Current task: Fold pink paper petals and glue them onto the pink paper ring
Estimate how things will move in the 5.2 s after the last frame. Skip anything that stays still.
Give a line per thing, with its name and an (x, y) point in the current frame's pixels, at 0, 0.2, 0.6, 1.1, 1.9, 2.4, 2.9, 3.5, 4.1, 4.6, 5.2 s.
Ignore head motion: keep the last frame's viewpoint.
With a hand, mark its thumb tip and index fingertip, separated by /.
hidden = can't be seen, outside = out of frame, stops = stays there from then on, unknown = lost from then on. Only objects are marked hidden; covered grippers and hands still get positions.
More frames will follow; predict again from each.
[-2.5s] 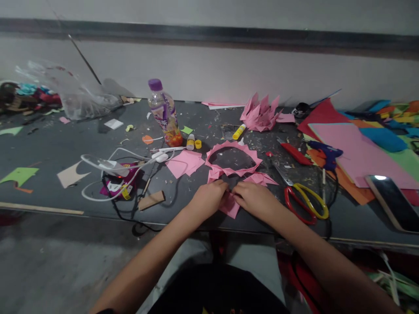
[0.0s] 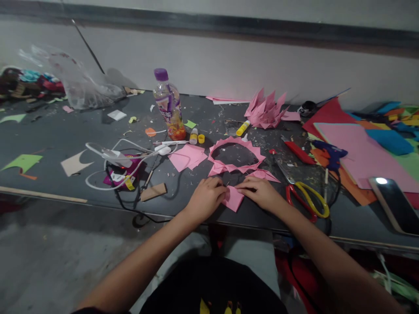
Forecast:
left hand: (225, 194)/(227, 195) (225, 193)/(228, 190) (225, 194)/(230, 189) (225, 195)/(231, 189) (227, 194)/(231, 189) (227, 193)/(228, 186) (227, 196)/(225, 192) (227, 196)/(227, 191) (227, 202)/(231, 190) (221, 195)/(221, 196) (217, 197)/(218, 196)
right hand: (239, 190)/(233, 190) (239, 189)/(231, 188) (241, 193)/(231, 191) (243, 192)/(233, 190) (244, 191)/(234, 190) (248, 189)/(238, 191) (236, 189)/(234, 192) (239, 198)/(238, 201) (244, 193)/(234, 191) (241, 198)/(232, 196) (235, 200)/(231, 199)

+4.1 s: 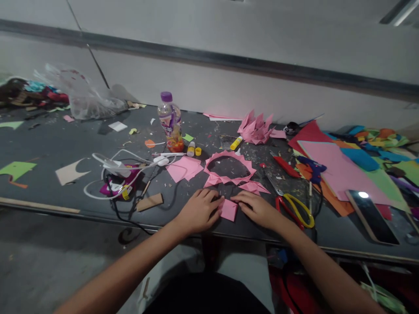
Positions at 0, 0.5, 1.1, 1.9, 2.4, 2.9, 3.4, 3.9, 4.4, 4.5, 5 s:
pink paper square folded into a petal: (228, 209) (226, 209) (224, 208) (224, 205) (225, 203) (223, 205) (224, 207) (224, 208) (226, 207) (228, 206) (225, 201)
left hand: (222, 212)/(226, 200) (217, 206)/(217, 207) (212, 207)/(214, 206) (213, 201)/(214, 202) (216, 206)/(212, 202) (219, 213)/(220, 209) (215, 204)/(215, 197) (215, 205)/(212, 204) (218, 204)/(219, 205) (221, 203)/(221, 205) (225, 204)/(220, 202)
right hand: (239, 204)/(229, 202) (235, 208)/(227, 207) (230, 211)/(226, 210) (231, 206)/(229, 204) (231, 205)/(228, 200) (228, 221)/(221, 212) (233, 199)/(233, 200) (230, 209)/(229, 203) (231, 209)/(231, 211) (233, 206)/(233, 208) (233, 205)/(232, 196)

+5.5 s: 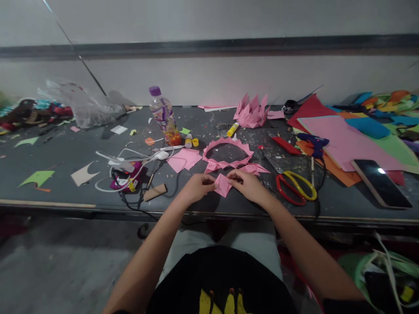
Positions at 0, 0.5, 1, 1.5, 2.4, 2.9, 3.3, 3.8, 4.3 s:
pink paper square folded into a petal: (223, 185) (222, 188) (222, 190) (227, 190) (229, 196) (223, 183) (224, 185) stops
left hand: (218, 186)/(218, 187) (213, 188)/(216, 188) (210, 196)/(216, 193) (226, 216)/(229, 193) (228, 192)/(230, 194) (220, 181)/(219, 182) (221, 200)/(225, 186) (221, 219)/(219, 192) (221, 190)/(221, 185)
right hand: (228, 180)/(224, 180) (228, 185)/(225, 186) (231, 190)/(225, 188) (229, 205)/(225, 191) (237, 197)/(232, 203) (227, 184)/(228, 189) (228, 188)/(223, 184) (236, 194)/(229, 184) (236, 191)/(233, 187)

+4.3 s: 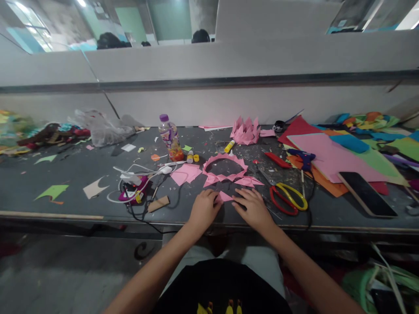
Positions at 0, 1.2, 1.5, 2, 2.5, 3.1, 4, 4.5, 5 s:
right hand: (234, 202)/(231, 199) (230, 197)/(228, 198) (230, 196)/(228, 198) (229, 197)/(225, 200) (226, 193)/(225, 197) (229, 200)/(222, 200) (228, 194)/(226, 195) (229, 194)/(226, 196) (231, 198)/(226, 200)

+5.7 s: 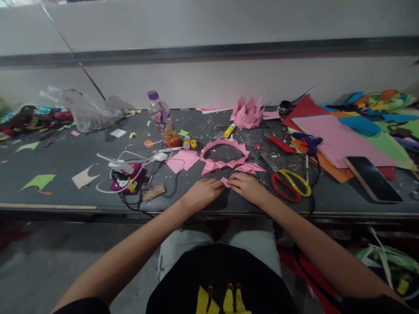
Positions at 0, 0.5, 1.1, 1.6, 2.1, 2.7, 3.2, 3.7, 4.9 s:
pink paper square folded into a petal: (225, 182) (225, 182) (225, 183) (225, 183) (223, 192) (217, 184) (214, 184) (216, 187) (214, 192)
folded pink paper petal: (245, 167) (245, 167) (245, 167) (245, 167) (245, 167) (244, 169) (229, 185) (228, 186) (227, 191)
left hand: (219, 193)/(224, 189) (218, 195)/(224, 189) (216, 196)/(226, 189) (220, 189)/(221, 183) (221, 192)/(224, 193) (214, 184)/(214, 179) (213, 185)/(213, 183) (217, 189)/(216, 188) (219, 196)/(220, 197)
right hand: (229, 185)/(225, 187) (231, 184)/(223, 183) (231, 182)/(229, 185) (230, 185)/(229, 186) (227, 196)/(226, 194) (243, 173)/(242, 175) (231, 189)/(229, 191) (225, 188)/(228, 186) (222, 194)/(222, 191)

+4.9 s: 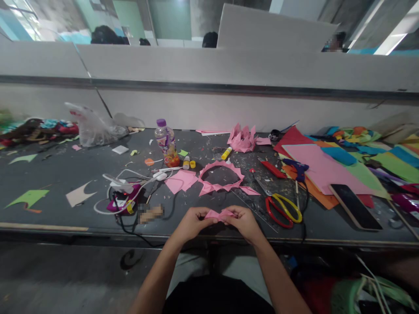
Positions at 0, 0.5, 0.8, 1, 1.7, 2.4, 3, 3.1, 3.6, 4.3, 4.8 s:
pink paper square folded into a petal: (212, 215) (212, 222) (210, 226) (210, 218) (206, 205) (210, 212) stops
folded pink paper petal: (225, 215) (225, 223) (221, 227) (223, 218) (229, 208) (225, 211) (224, 213) stops
left hand: (218, 220)/(217, 221) (217, 225)/(218, 228) (217, 233)/(216, 228) (217, 226)/(217, 212) (211, 207)/(208, 208) (217, 217)/(214, 216) (216, 218)/(216, 215) stops
right hand: (221, 218)/(220, 214) (220, 228)/(220, 225) (218, 233)/(219, 226) (218, 223)/(220, 217) (226, 210)/(226, 208) (222, 214)/(222, 215) (220, 216)/(219, 218) (219, 216)/(219, 218) (219, 219)/(218, 218) stops

